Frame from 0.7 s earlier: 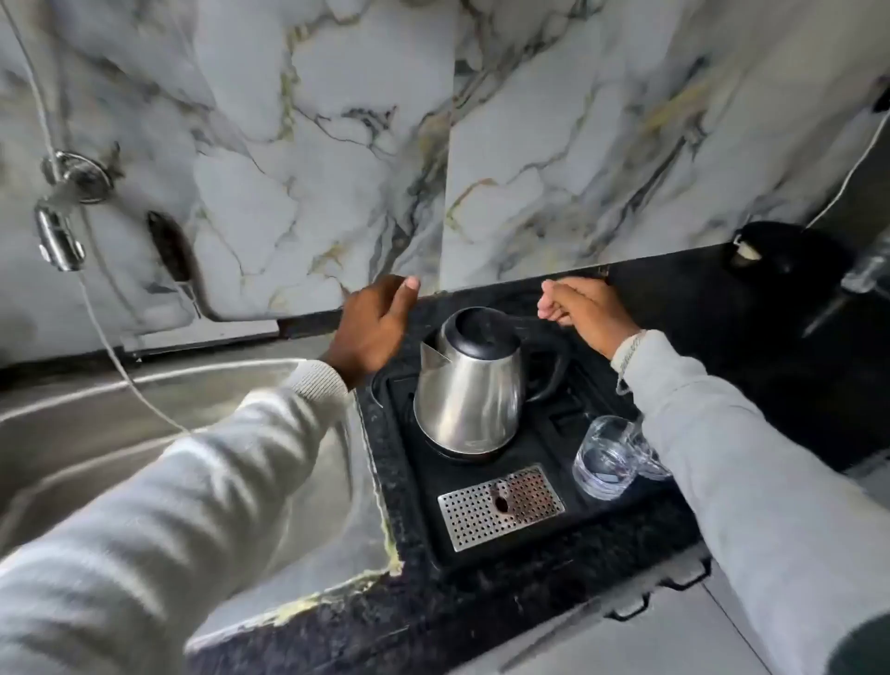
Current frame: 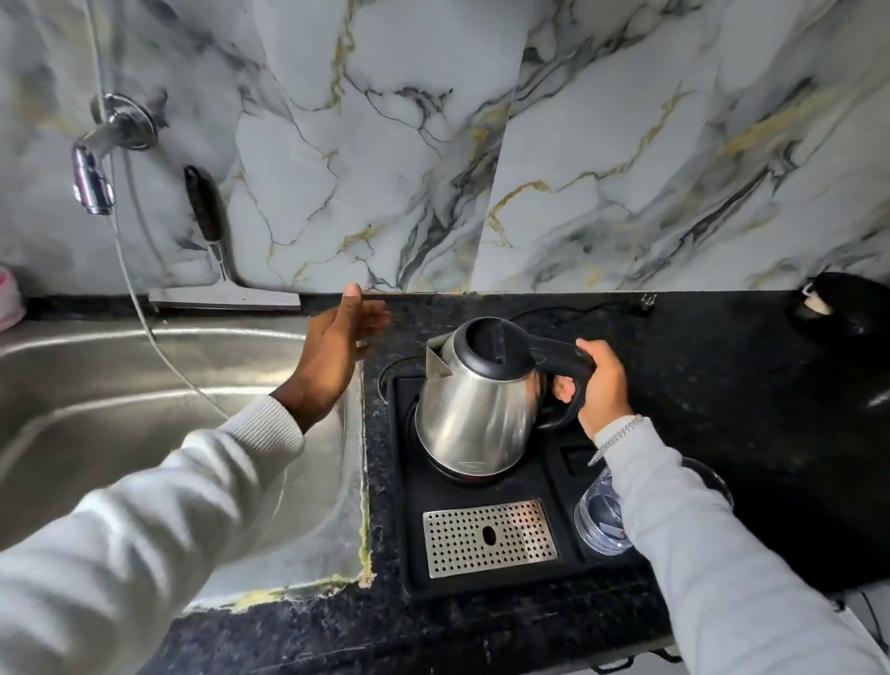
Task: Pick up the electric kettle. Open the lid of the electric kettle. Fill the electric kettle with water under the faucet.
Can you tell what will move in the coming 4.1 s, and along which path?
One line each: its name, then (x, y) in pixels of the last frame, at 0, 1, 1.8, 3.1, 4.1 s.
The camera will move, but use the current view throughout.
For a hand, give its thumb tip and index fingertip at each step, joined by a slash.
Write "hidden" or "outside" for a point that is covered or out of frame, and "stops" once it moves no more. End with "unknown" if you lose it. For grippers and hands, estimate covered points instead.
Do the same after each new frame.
stainless steel electric kettle with black lid and handle: (480, 401) (173, 355) (143, 356) (121, 316) (108, 299)
left hand: (351, 286)/(387, 306) (179, 294)/(146, 283) (129, 301)/(91, 292) (80, 188)/(107, 196) (7, 69)/(69, 117)
right hand: (572, 342)/(567, 372) (275, 290)/(261, 308) (215, 306)/(209, 331) (227, 285)/(214, 295) (218, 258)/(200, 275)

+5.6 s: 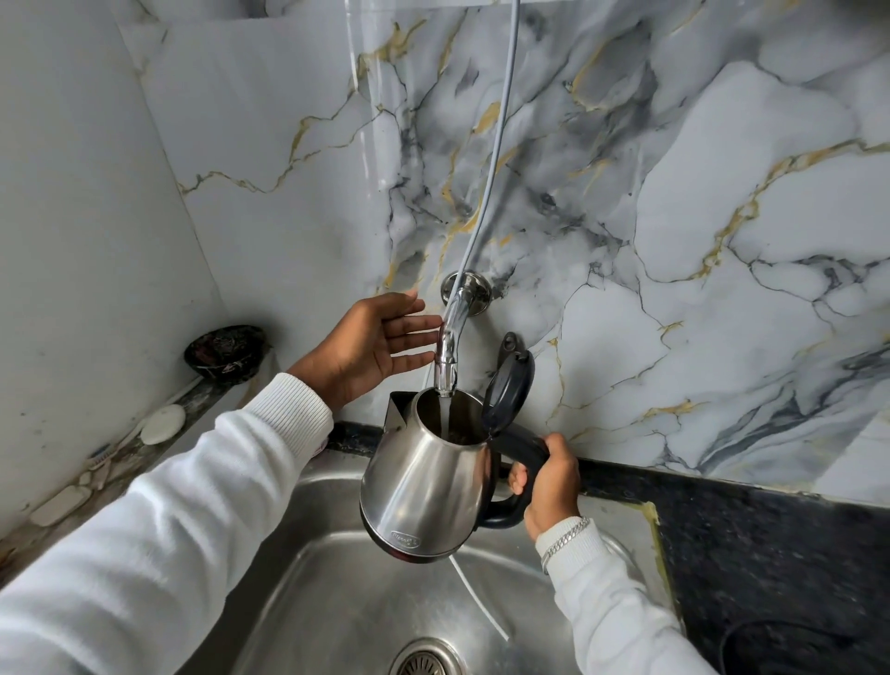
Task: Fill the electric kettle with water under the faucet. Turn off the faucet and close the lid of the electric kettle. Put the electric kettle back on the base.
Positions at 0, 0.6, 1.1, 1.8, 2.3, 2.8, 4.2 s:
stainless steel electric kettle with black lid and handle: (431, 477) (430, 490) (439, 499) (476, 565) (560, 670) outside outside
left hand: (416, 300)/(430, 308) (468, 377)/(446, 381) (466, 368)/(435, 368) (483, 484)/(454, 433) (483, 565)/(459, 487) outside outside
right hand: (537, 441)/(526, 467) (538, 448)/(528, 473) (542, 456)/(532, 481) (601, 509)/(588, 544) (728, 569)/(712, 625) outside outside

